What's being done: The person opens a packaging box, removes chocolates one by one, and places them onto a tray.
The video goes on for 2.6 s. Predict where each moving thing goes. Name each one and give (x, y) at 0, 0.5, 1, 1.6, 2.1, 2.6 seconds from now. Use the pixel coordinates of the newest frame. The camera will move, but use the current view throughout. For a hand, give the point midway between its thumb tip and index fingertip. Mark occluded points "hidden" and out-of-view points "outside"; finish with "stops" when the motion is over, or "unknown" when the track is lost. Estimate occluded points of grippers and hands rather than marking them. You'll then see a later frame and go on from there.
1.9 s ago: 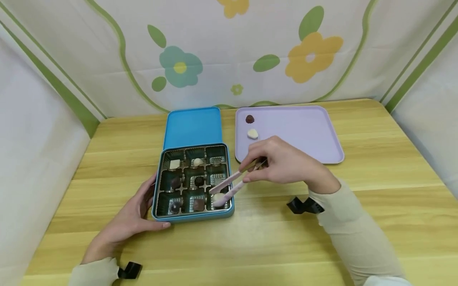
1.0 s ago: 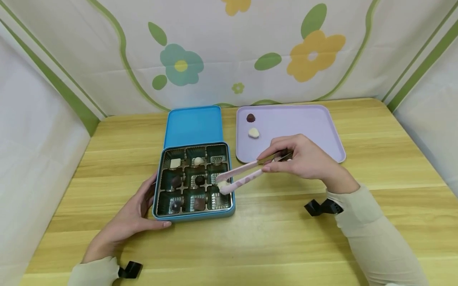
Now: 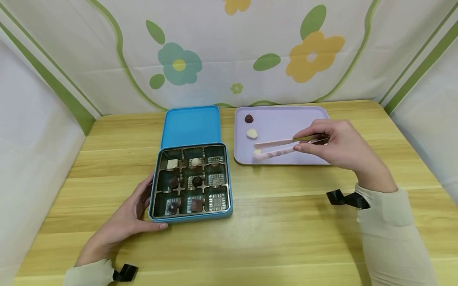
pink tongs: (286, 147) (286, 148) (274, 149) (274, 149) (275, 146) (263, 143)
right hand: (296, 145) (293, 147) (281, 148) (279, 148) (280, 146) (269, 142)

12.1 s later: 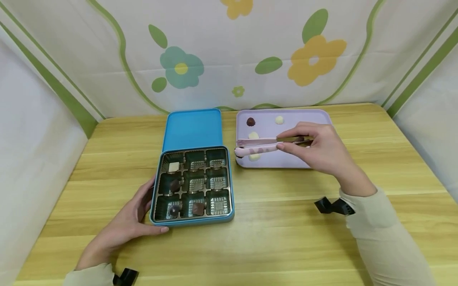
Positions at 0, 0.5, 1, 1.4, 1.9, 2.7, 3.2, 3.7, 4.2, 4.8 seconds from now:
pink tongs: (270, 145) (297, 143) (311, 139) (316, 134) (305, 137) (305, 136) (287, 140) (244, 170) (217, 195) (211, 192)
dark round chocolate: (240, 153) (264, 149) (276, 142) (284, 137) stops
right hand: (279, 143) (308, 142) (322, 139) (326, 134) (314, 137) (314, 136) (298, 141) (254, 170) (221, 194) (216, 190)

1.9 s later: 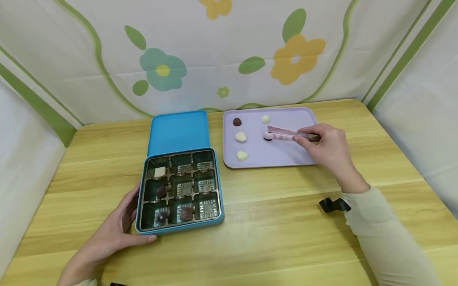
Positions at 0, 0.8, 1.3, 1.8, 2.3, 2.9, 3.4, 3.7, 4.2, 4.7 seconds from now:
pink tongs: (291, 135) (290, 134) (273, 139) (232, 171) (205, 199) (199, 196) (230, 169) (240, 164) (262, 155) (293, 149)
brown square chocolate: (187, 214) (187, 214) (187, 214) (187, 214) (187, 214) (183, 208) (201, 182) (209, 174) (233, 165) (264, 156)
right hand: (299, 135) (298, 134) (283, 140) (241, 171) (209, 197) (204, 193) (241, 166) (250, 160) (273, 152) (303, 146)

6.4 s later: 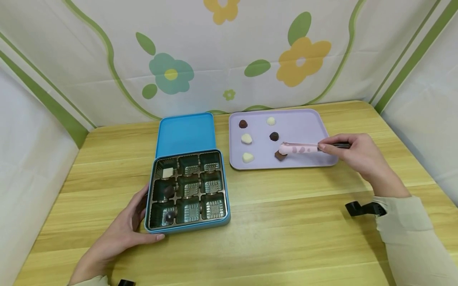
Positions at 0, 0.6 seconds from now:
pink tongs: (312, 148) (300, 147)
right hand: (321, 145) (310, 147)

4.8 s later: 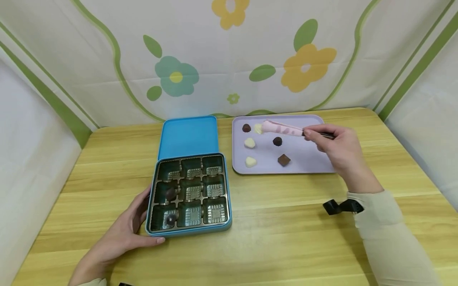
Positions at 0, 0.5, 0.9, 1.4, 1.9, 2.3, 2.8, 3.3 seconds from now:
pink tongs: (296, 131) (324, 128) (330, 132) (330, 132) (326, 132) (325, 132) (319, 126) (254, 141)
white square chocolate: (258, 129) (289, 123) (298, 125) stops
right hand: (305, 131) (334, 128) (340, 131) (339, 131) (337, 131) (335, 132) (328, 126) (264, 143)

